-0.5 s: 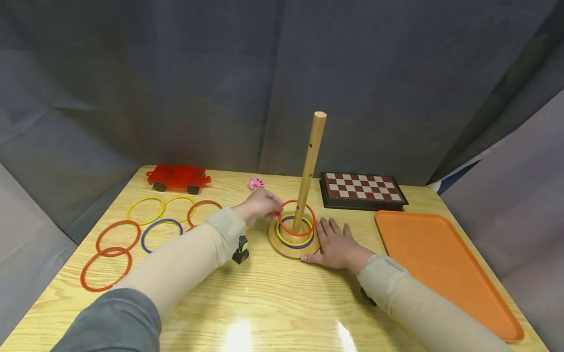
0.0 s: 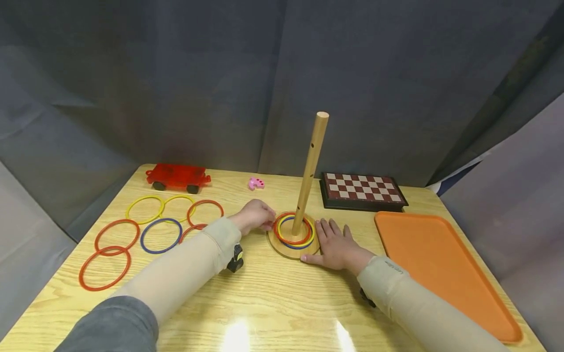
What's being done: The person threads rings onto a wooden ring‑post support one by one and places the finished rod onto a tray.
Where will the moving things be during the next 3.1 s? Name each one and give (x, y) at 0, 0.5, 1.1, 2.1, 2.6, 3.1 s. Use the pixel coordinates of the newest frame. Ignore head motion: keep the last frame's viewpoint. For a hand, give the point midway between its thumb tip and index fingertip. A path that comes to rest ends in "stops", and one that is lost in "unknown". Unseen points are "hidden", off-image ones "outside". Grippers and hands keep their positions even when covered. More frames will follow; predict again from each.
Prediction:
red plastic ring: (105, 268) (105, 268) (105, 268) (110, 261) (166, 186) hidden
left hand: (283, 216) (208, 194) (109, 232) (110, 249) (164, 182) unknown

